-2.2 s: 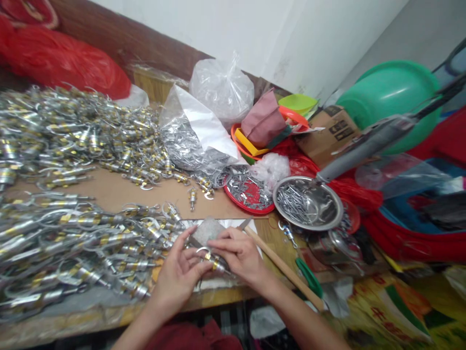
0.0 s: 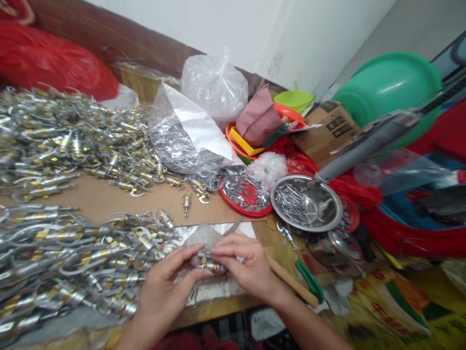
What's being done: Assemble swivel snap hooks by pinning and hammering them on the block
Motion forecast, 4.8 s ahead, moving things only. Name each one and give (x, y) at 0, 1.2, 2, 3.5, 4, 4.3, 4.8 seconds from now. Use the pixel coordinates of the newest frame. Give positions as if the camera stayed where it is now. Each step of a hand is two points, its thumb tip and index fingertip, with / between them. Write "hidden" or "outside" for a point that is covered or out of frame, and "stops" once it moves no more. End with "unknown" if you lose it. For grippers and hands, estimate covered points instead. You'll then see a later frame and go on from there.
wooden-handled hammer: (277, 268) (277, 268) (277, 268) (270, 265) (269, 285) (271, 290) (268, 262)
silver and brass swivel snap hook: (207, 263) (207, 272) (211, 273) stops
left hand: (206, 266)/(205, 246) (211, 277)/(202, 246) (208, 268)/(187, 233) stops
right hand: (219, 250)/(210, 249) (218, 282)/(209, 277) (240, 201)/(237, 199) (257, 250)/(254, 235) (264, 284)/(249, 264) (262, 284)/(241, 264) (256, 248)/(252, 235)

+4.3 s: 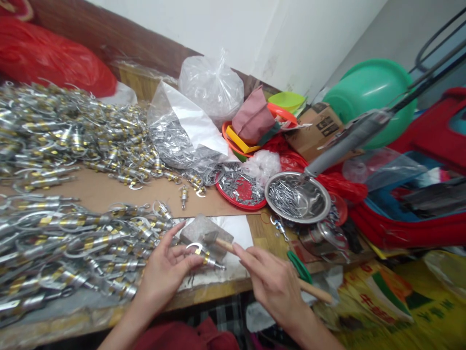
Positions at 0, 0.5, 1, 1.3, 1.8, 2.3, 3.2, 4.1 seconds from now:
wooden-handled hammer: (261, 265) (261, 248) (263, 256) (263, 256) (263, 256) (258, 248) (262, 248) (266, 258)
silver and brass swivel snap hook: (206, 259) (207, 256) (208, 257) (202, 254) (201, 254) (205, 257) (208, 256) (208, 248)
left hand: (206, 253)/(185, 223) (206, 253)/(186, 223) (205, 253)/(186, 224) (204, 254)/(186, 224) (204, 253)/(187, 224) (204, 253)/(184, 224) (204, 252)/(194, 232) (203, 250)/(208, 242)
right hand: (254, 265)/(235, 247) (250, 237)/(247, 226) (218, 227)/(215, 225) (214, 246)/(201, 246) (221, 264)/(200, 250) (249, 241)/(248, 233) (250, 244)/(246, 230) (238, 195)/(233, 191)

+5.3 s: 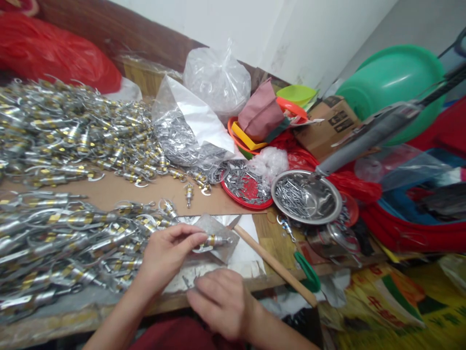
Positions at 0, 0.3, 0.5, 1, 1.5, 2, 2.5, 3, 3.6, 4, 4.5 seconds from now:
wooden-handled hammer: (272, 262) (272, 262) (272, 262) (272, 262) (272, 262) (272, 262) (272, 262) (272, 262) (272, 262) (272, 262) (271, 248)
silver and brass swivel snap hook: (213, 240) (209, 235) (205, 235) (209, 251) (212, 253) (214, 254) stops
left hand: (206, 235)/(205, 235) (199, 231)/(197, 232) (195, 236)/(193, 235) (206, 255)/(208, 238) (206, 255)/(213, 255) (207, 251)/(209, 259) (213, 255)/(199, 226) (218, 261)/(199, 227) stops
right hand: (206, 297)/(190, 293) (184, 287)/(177, 277) (187, 296)/(180, 288) (222, 245)/(218, 246) (216, 258)/(222, 242) (227, 265)/(210, 262) (241, 209)/(236, 201) (248, 191)/(243, 183) (218, 250)/(213, 254) (235, 231)/(230, 225) (265, 253)/(258, 234)

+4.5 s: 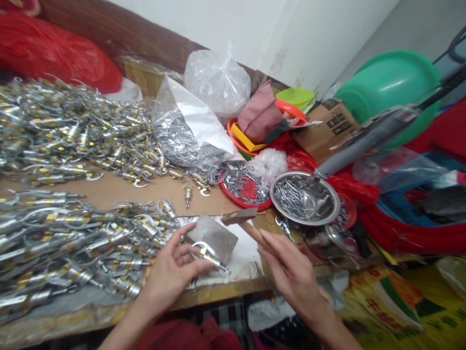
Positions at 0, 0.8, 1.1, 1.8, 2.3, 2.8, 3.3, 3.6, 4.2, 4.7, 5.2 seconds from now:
wooden-handled hammer: (268, 248) (266, 254) (261, 249) (280, 265) stops
silver and brass swivel snap hook: (210, 258) (113, 212) hidden hidden hidden hidden hidden hidden hidden hidden hidden
silver and brass swivel snap hook: hidden hidden hidden (158, 158) (202, 221) (216, 238) (210, 236) (207, 236) (208, 237) (212, 247) (209, 252)
left hand: (213, 260)/(194, 226) (115, 220)/(97, 212) (141, 170)/(139, 169) (158, 145)/(158, 150) (191, 244)/(206, 228) (214, 240)/(211, 214) (210, 237)/(211, 226) (205, 238)/(206, 225) (203, 238)/(205, 235) (205, 243)/(206, 250) (208, 253)/(199, 227)
right hand: (263, 254)/(256, 235) (261, 249)/(259, 236) (257, 244)/(254, 234) (231, 177)/(229, 174) (241, 187)/(238, 188) (229, 220)/(226, 217) (215, 229)/(218, 216) (217, 231)/(213, 219) (219, 249)/(213, 243) (227, 254)/(211, 257) (214, 256)/(211, 252)

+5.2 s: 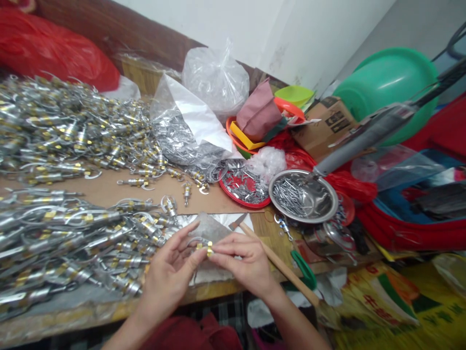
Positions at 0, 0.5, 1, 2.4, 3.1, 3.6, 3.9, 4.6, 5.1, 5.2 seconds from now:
wooden-handled hammer: (277, 262) (277, 262) hidden (260, 267) (263, 269) (263, 247) stops
silver and brass swivel snap hook: (208, 249) (210, 257) (210, 257) (210, 257) (209, 257) (208, 256) (209, 253) (204, 251) (215, 258) (212, 258)
left hand: (207, 250)/(198, 224) (208, 250)/(194, 223) (209, 250)/(187, 222) (208, 252)/(184, 221) (208, 252)/(185, 222) (203, 252)/(204, 250) (202, 250)/(208, 248) (207, 255)/(208, 237) (206, 257)/(212, 255) (207, 257)/(211, 257)
right hand: (212, 253)/(210, 249) (237, 185)/(234, 183) (228, 232)/(222, 231) (254, 271)/(232, 251) (254, 264)/(240, 243) (249, 189)/(245, 188) (242, 182)/(243, 178) (212, 253)/(206, 251) (217, 264)/(211, 253) (221, 270)/(213, 259)

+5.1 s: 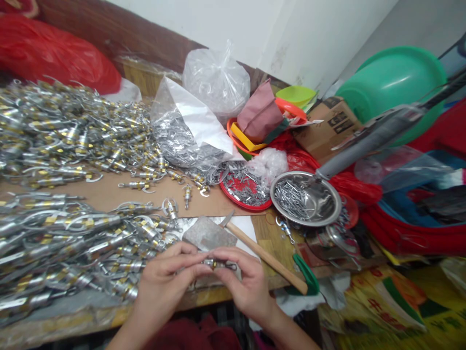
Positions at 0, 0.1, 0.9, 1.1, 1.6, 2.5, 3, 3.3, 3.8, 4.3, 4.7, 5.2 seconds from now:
wooden-handled hammer: (264, 256) (264, 256) (264, 256) (264, 256) (264, 256) (264, 256) (264, 256) (264, 256) (261, 252) (269, 274) (268, 265) (259, 243)
silver and brass swivel snap hook: (215, 263) (212, 264) (213, 268) (215, 271) (212, 264) (211, 262) (209, 261) (206, 259) (211, 262) (211, 263) (212, 263) (213, 258)
left hand: (206, 262)/(212, 260) (206, 263)/(210, 263) (208, 268)/(213, 277) (208, 267)/(211, 280) (210, 263)/(200, 237) (210, 258)/(191, 229) (208, 258)/(191, 228) (209, 258)/(192, 229) (208, 259)/(191, 229) (209, 258)/(188, 226) (209, 258)/(193, 230) (207, 259)/(208, 259)
right hand: (217, 271)/(211, 259) (221, 277)/(212, 265) (231, 286)/(215, 282) (230, 281)/(213, 281) (227, 238)/(223, 236) (248, 191)/(246, 186) (220, 251)/(206, 254) (217, 257)/(204, 257) (251, 246)/(247, 230) (268, 275)/(248, 257) (264, 266)/(256, 247) (246, 191)/(242, 190)

